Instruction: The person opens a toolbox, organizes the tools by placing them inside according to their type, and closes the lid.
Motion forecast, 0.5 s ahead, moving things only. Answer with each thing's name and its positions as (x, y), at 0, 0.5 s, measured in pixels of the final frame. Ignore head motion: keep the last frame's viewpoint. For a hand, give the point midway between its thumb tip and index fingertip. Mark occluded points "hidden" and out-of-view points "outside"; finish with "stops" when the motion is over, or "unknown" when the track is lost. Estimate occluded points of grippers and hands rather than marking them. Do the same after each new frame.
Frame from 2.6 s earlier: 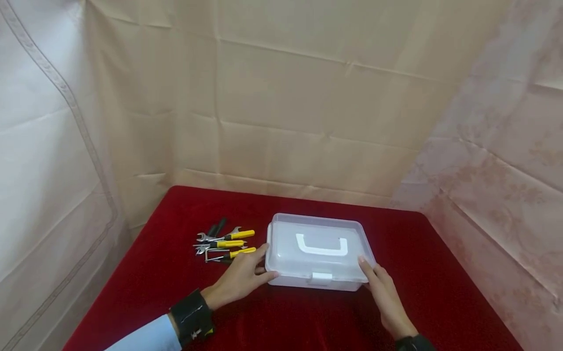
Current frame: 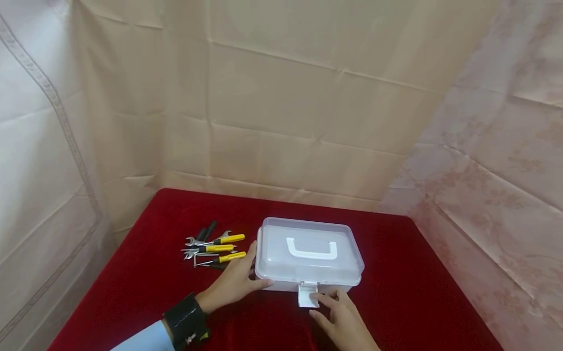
right hand: (317, 300) (350, 264)

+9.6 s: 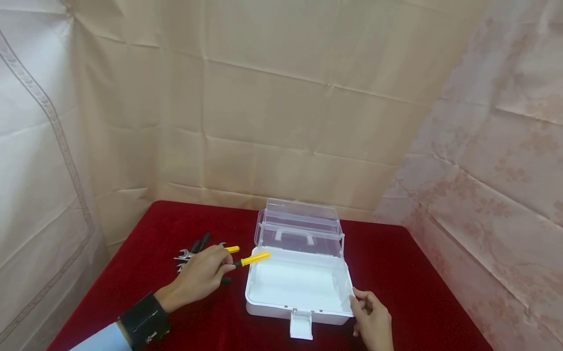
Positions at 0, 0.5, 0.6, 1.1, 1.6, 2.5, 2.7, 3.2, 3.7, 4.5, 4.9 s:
yellow-handled screwdriver: (248, 261) (256, 264) (257, 263) (265, 270) (272, 273) (284, 278) (287, 280) (290, 292) (290, 299) (282, 290) (282, 290)
left hand: (234, 268) (240, 271) (242, 271) (250, 276) (256, 278) (268, 283) (270, 285) (275, 293) (277, 298) (237, 258) (201, 267)

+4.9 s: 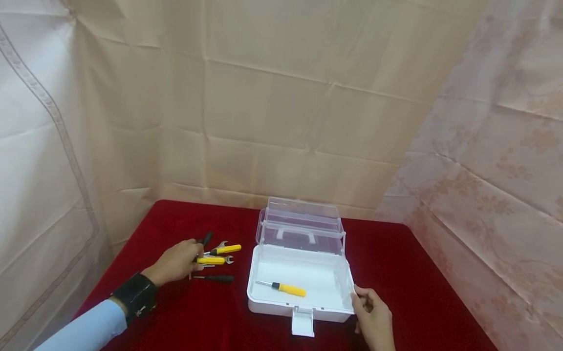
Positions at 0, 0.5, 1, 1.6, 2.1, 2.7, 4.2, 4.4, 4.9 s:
yellow-handled screwdriver: (205, 260) (205, 258) (204, 258) (211, 255) (215, 253) (219, 252) (225, 251) (227, 250) (232, 251)
left hand: (203, 265) (189, 264) (188, 265) (190, 261) (196, 260) (202, 258) (208, 256) (209, 255) (214, 257)

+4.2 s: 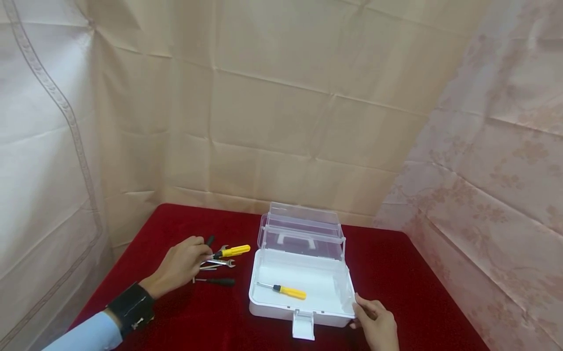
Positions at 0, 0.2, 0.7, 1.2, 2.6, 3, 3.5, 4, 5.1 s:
yellow-handled screwdriver: (229, 253) (230, 252) (235, 253) (241, 255) (253, 258) (257, 260) (262, 260) (268, 261) (281, 268)
left hand: (211, 258) (212, 257) (217, 259) (223, 259) (236, 263) (240, 265) (246, 265) (251, 265) (263, 269)

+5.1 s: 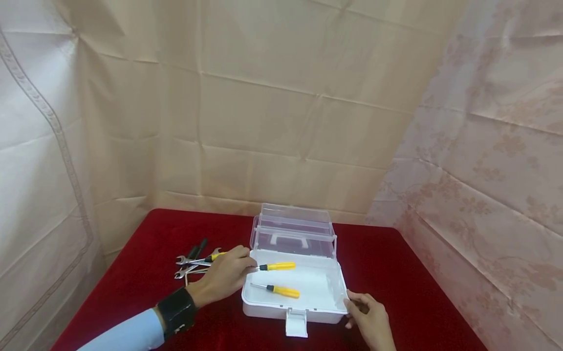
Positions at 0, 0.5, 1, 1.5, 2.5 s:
yellow-handled screwdriver: (274, 267) (280, 271) (284, 277) (286, 281) (278, 290)
left hand: (256, 269) (264, 273) (268, 278) stops

